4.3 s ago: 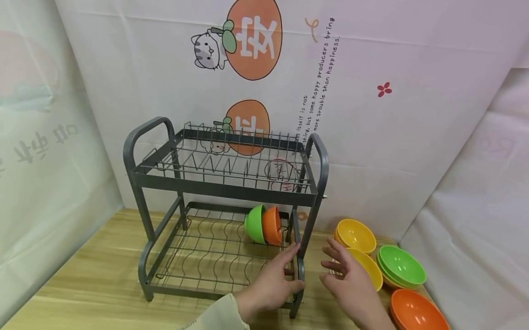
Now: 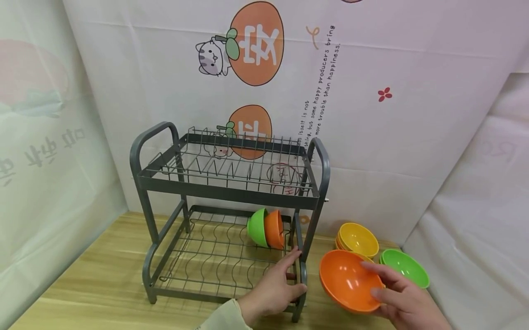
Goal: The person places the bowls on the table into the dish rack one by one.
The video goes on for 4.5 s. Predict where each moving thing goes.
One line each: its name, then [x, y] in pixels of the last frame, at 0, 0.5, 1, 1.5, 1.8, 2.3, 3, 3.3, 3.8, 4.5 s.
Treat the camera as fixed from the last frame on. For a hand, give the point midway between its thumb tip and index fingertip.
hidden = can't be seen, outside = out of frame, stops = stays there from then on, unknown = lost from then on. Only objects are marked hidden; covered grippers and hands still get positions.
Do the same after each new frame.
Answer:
orange plastic bowl: [351, 281] [325, 280] [305, 283] [273, 273] [250, 258] [227, 240] [237, 226] [242, 224] stops
left hand: [310, 268] [305, 261] [291, 263] [262, 258] [240, 245] [223, 229] [245, 218] [252, 217] [261, 220] [255, 218]
right hand: [370, 276] [345, 272] [323, 275] [316, 259] [308, 255] stops

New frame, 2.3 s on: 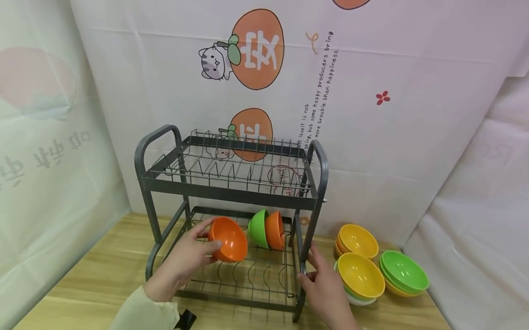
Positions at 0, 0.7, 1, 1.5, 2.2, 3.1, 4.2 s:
orange plastic bowl: [228, 240] [239, 226] [243, 225] [249, 226] [247, 225] [247, 225] [244, 227]
left hand: [225, 229] [245, 219] [253, 218] [261, 221] [256, 219] [256, 220] [311, 269]
right hand: [309, 257] [307, 257] [308, 257] [308, 257] [307, 256] [307, 257] [378, 250]

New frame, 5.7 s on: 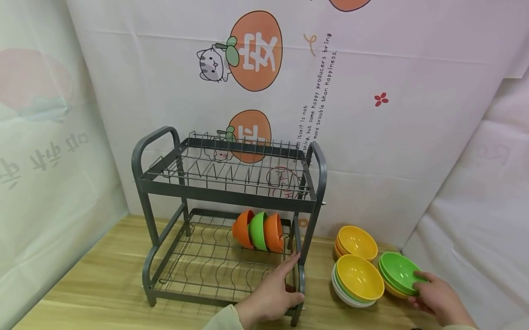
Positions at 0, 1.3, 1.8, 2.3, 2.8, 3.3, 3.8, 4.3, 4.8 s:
green plastic bowl: [402, 271] [386, 265] [339, 281] [311, 289] [261, 269] [215, 233] [227, 224] [234, 222] [235, 226]
left hand: [309, 273] [308, 274] [297, 256] [301, 276] [260, 258] [224, 226] [240, 221] [247, 222] [248, 221]
right hand: [421, 280] [405, 267] [356, 278] [327, 280] [310, 262] stops

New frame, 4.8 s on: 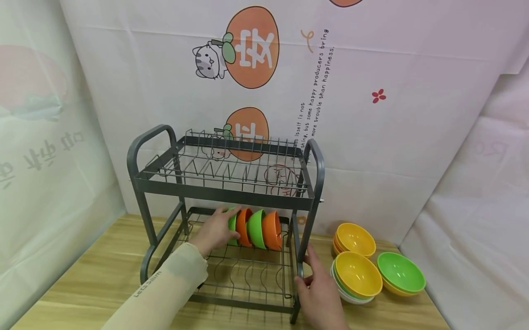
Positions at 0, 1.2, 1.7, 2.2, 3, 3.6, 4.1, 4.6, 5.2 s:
left hand: [246, 220] [249, 222] [293, 249] [307, 259] [309, 269] stops
right hand: [305, 258] [306, 258] [306, 258] [307, 260] [365, 253] [426, 273] [415, 275] [418, 278] [428, 271]

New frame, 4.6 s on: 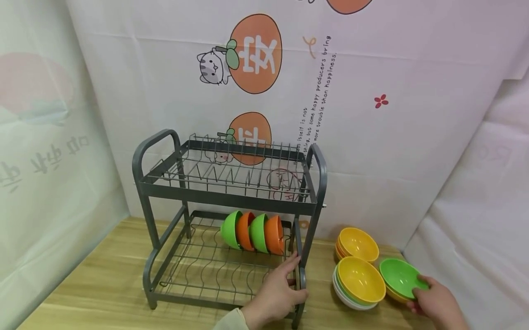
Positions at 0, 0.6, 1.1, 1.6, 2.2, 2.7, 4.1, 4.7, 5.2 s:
green plastic bowl: [403, 278] [409, 275] [403, 255] [362, 268] [326, 290] [306, 291] [215, 225] [222, 225] [221, 227]
left hand: [311, 273] [311, 274] [311, 274] [311, 272] [312, 278] [298, 282] [226, 224] [235, 224] [231, 223]
right hand: [422, 284] [432, 277] [423, 261] [381, 267] [342, 283] [323, 280] [309, 265] stops

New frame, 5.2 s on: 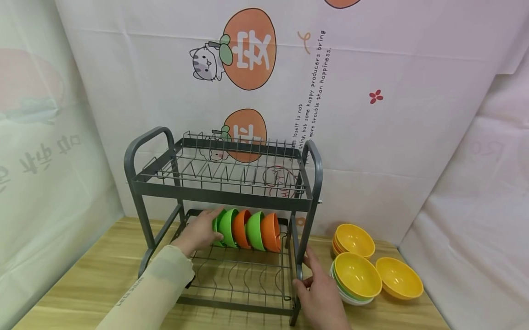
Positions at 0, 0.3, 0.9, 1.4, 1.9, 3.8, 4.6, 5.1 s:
yellow plastic bowl: [399, 278] [399, 278] [399, 278] [399, 278] [399, 278] [398, 277] [402, 276] [408, 259]
left hand: [228, 221] [224, 219] [227, 219] [277, 246] [305, 268] [307, 272] stops
right hand: [305, 261] [305, 261] [305, 261] [306, 262] [321, 261] [413, 279] [417, 276] [424, 263]

